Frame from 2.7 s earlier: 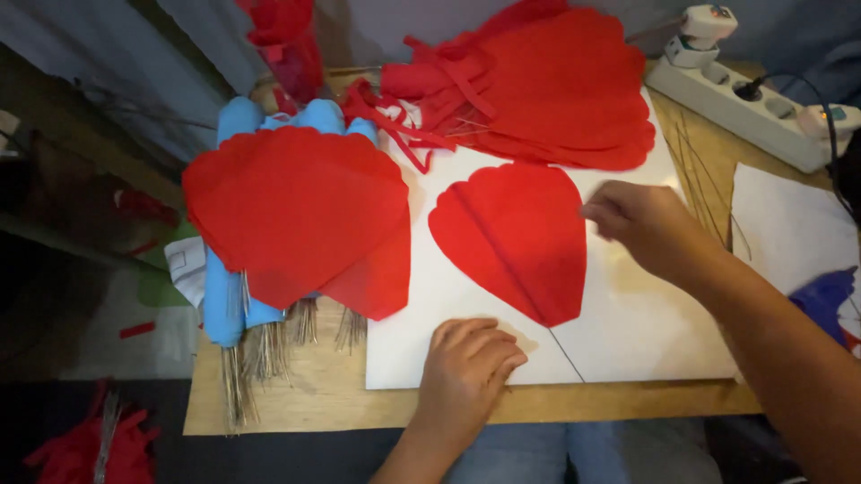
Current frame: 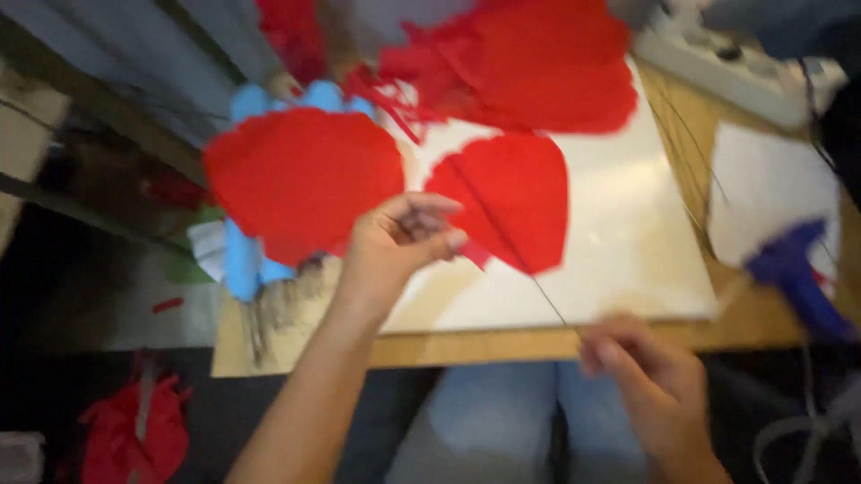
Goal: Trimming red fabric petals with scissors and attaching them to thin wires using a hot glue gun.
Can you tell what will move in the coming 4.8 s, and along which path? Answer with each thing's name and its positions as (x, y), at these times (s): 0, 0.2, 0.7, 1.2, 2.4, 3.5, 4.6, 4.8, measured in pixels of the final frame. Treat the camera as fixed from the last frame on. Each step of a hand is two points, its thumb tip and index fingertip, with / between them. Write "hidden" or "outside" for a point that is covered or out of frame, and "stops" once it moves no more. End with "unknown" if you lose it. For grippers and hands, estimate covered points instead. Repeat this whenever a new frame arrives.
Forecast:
small red fabric strip: (474, 253) (582, 351) (622, 363) (534, 369) (524, 410) (631, 476) (618, 313) (616, 291)
black-handled scissors: hidden (569, 450) (569, 450) (569, 450) outside outside (655, 360) (691, 307)
left hand: (459, 232)/(450, 207) (579, 335)/(571, 299) (617, 372)/(615, 353) (536, 352)/(530, 356) (528, 396)/(514, 398) (634, 483)/(556, 330) (632, 309)/(569, 196) (621, 294)/(555, 194)
right hand: (608, 348)/(596, 358) (600, 373)/(582, 349) (613, 382)/(612, 388) (653, 422)/(646, 423) outside outside (640, 405)/(701, 389) (663, 344)/(712, 328)

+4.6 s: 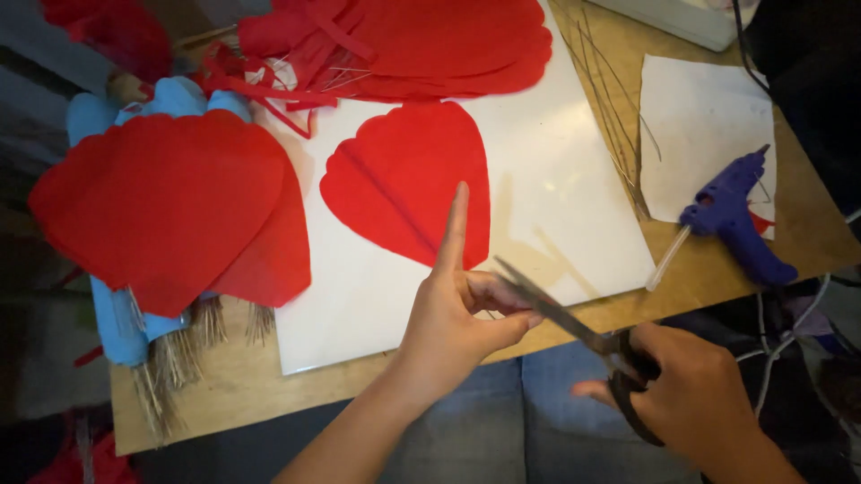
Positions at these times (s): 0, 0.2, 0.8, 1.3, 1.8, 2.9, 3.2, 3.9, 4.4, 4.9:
small red fabric strip: (529, 322) (527, 294) (444, 319) (381, 314) (372, 316) (448, 354) (496, 298) (461, 276) stops
black-handled scissors: (592, 340) (625, 275) (566, 142) (543, 141) stops
left hand: (540, 320)/(458, 188) (531, 298)/(449, 184) (449, 312)/(409, 237) (382, 310)/(355, 257) (376, 311)/(352, 259) (441, 343)/(429, 326) (432, 301)/(427, 270) (441, 294)/(435, 262) (442, 293)/(436, 267) (437, 281)/(438, 265)
right hand: (578, 397)/(639, 367) (597, 324)/(647, 295) (560, 178)/(611, 163) (520, 111)/(530, 108) (505, 75)/(514, 88) (453, 380)/(462, 363) (497, 311)/(497, 305) (472, 279)/(464, 281) stops

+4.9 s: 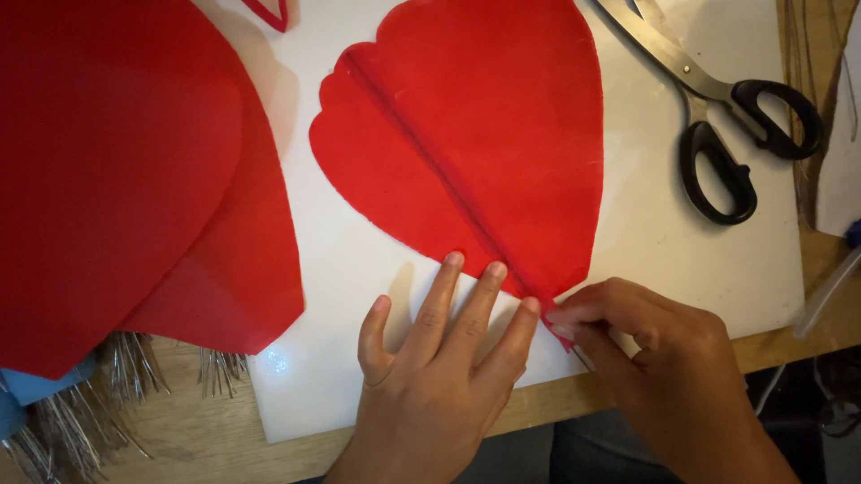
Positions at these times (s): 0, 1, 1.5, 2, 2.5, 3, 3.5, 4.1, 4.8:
red fabric petal with wire rib: (468, 137) (468, 137) (468, 137) (468, 137) (488, 186) (536, 308) outside outside outside
small red fabric strip: (556, 323) hidden hidden hidden (587, 400) outside hidden outside outside
black-handled scissors: (697, 82) (697, 82) (697, 82) (697, 82) (697, 82) (697, 82) (701, 90) (851, 416) outside
left hand: (525, 336)/(529, 310) (523, 360)/(515, 290) (528, 382)/(527, 304) (529, 387)/(524, 299) (534, 410)/(551, 344) outside outside outside outside
right hand: (562, 327)/(556, 328) (565, 328)/(548, 285) (583, 357)/(550, 321) (533, 295)/(538, 287) (652, 310)/(657, 305) outside (732, 177)/(781, 105) outside/(844, 391) outside

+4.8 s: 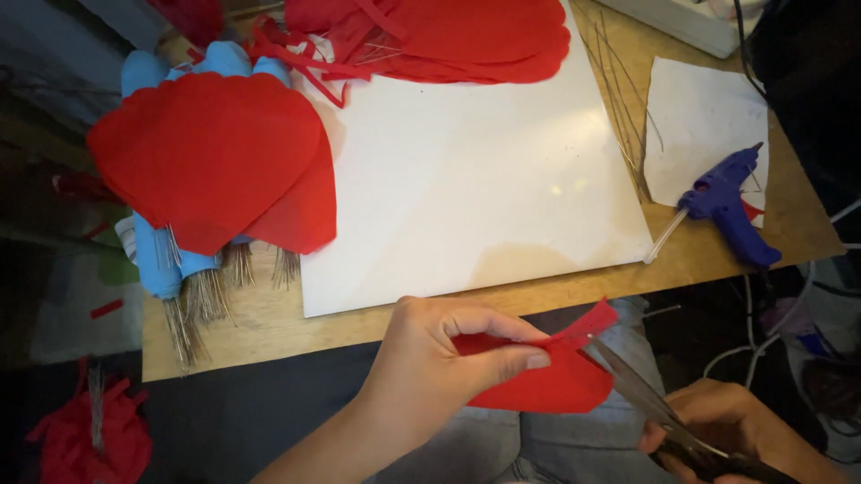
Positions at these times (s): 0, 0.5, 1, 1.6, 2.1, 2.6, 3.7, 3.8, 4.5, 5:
red fabric petal with wire rib: (538, 376) (542, 376) (530, 371) (434, 187) (431, 190) (426, 183) stops
small red fabric strip: (589, 324) (590, 326) (558, 308) (481, 286) (470, 299) stops
black-handled scissors: (654, 407) (645, 415) (646, 412) (596, 133) (569, 134) stops
thin metal wire: hidden hidden hidden hidden hidden hidden (479, 193) (477, 198) (455, 194) (450, 187)
left hand: (545, 355)/(545, 336) (550, 357)/(548, 342) (525, 344)/(520, 328) (461, 270)/(461, 273) (462, 257)/(454, 203) (470, 257)/(446, 200) (493, 210)/(498, 198) (487, 208)/(495, 197) (461, 200)/(469, 191) (463, 209)/(471, 199)
right hand: (718, 475)/(646, 457) (691, 468)/(634, 466) (680, 459)/(629, 448) (590, 170)/(619, 152) (622, 121)/(620, 118) (625, 124)/(639, 125) (528, 289)/(523, 284) (525, 287)/(516, 274) (516, 295)/(497, 287) (507, 294)/(491, 290)

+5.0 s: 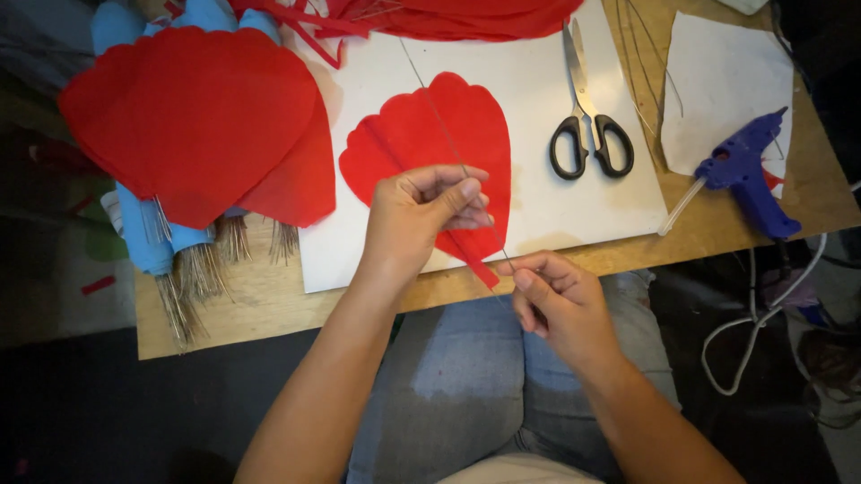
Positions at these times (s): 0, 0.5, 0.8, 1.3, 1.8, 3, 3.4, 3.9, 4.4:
red fabric petal with wire rib: (430, 155) (430, 155) (430, 155) (430, 155) (430, 155) (448, 172) (446, 169) (448, 160) (448, 160)
small red fabric strip: (484, 274) (484, 274) (484, 274) (484, 274) (484, 274) (513, 275) (515, 272) (515, 260) (515, 260)
thin metal wire: (460, 159) (448, 160) (447, 160) (441, 160) (453, 173) (495, 183) (488, 187) stops
left hand: (475, 183)/(483, 171) (470, 188)/(473, 173) (476, 200)/(479, 187) (465, 193)/(468, 181) (469, 201)/(476, 195) (483, 192)/(452, 131) (486, 188)/(456, 128) stops
right hand: (519, 272)/(501, 268) (513, 290)/(504, 277) (508, 297)/(502, 286) (520, 301)/(509, 287) (520, 327)/(514, 309) (554, 297)/(549, 284) (540, 290)/(537, 278) stops

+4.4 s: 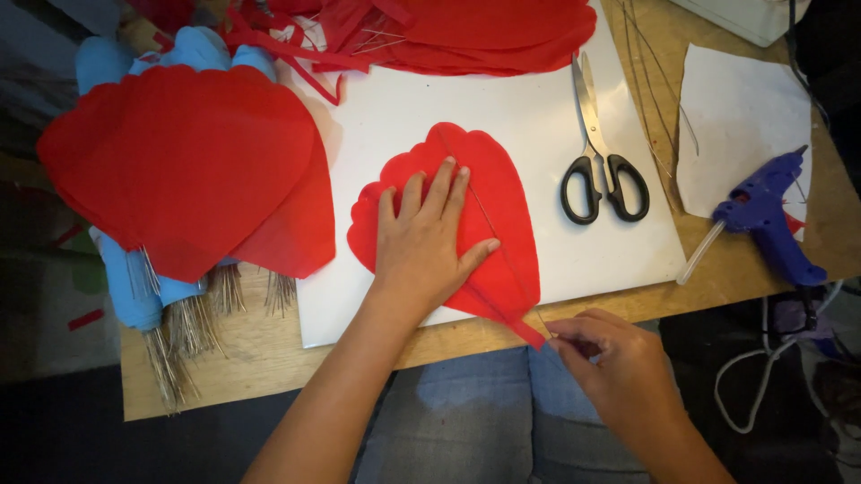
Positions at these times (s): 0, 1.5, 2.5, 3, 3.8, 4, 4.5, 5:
thin metal wire: (492, 233) (490, 218) (490, 214) (492, 223) stops
blue hot glue gun: (763, 206) (763, 206) (763, 206) (763, 206) (765, 195) (804, 185) (859, 180) outside
left hand: (497, 238)/(461, 170) (506, 242)/(463, 160) (521, 248)/(464, 160) (517, 250)/(462, 161) stops
right hand: (551, 342)/(549, 331) (546, 331)/(543, 321) (557, 325)/(551, 317) (766, 236)/(788, 217) (756, 231)/(791, 207) (778, 211)/(822, 213) (819, 209)/(856, 199) outside

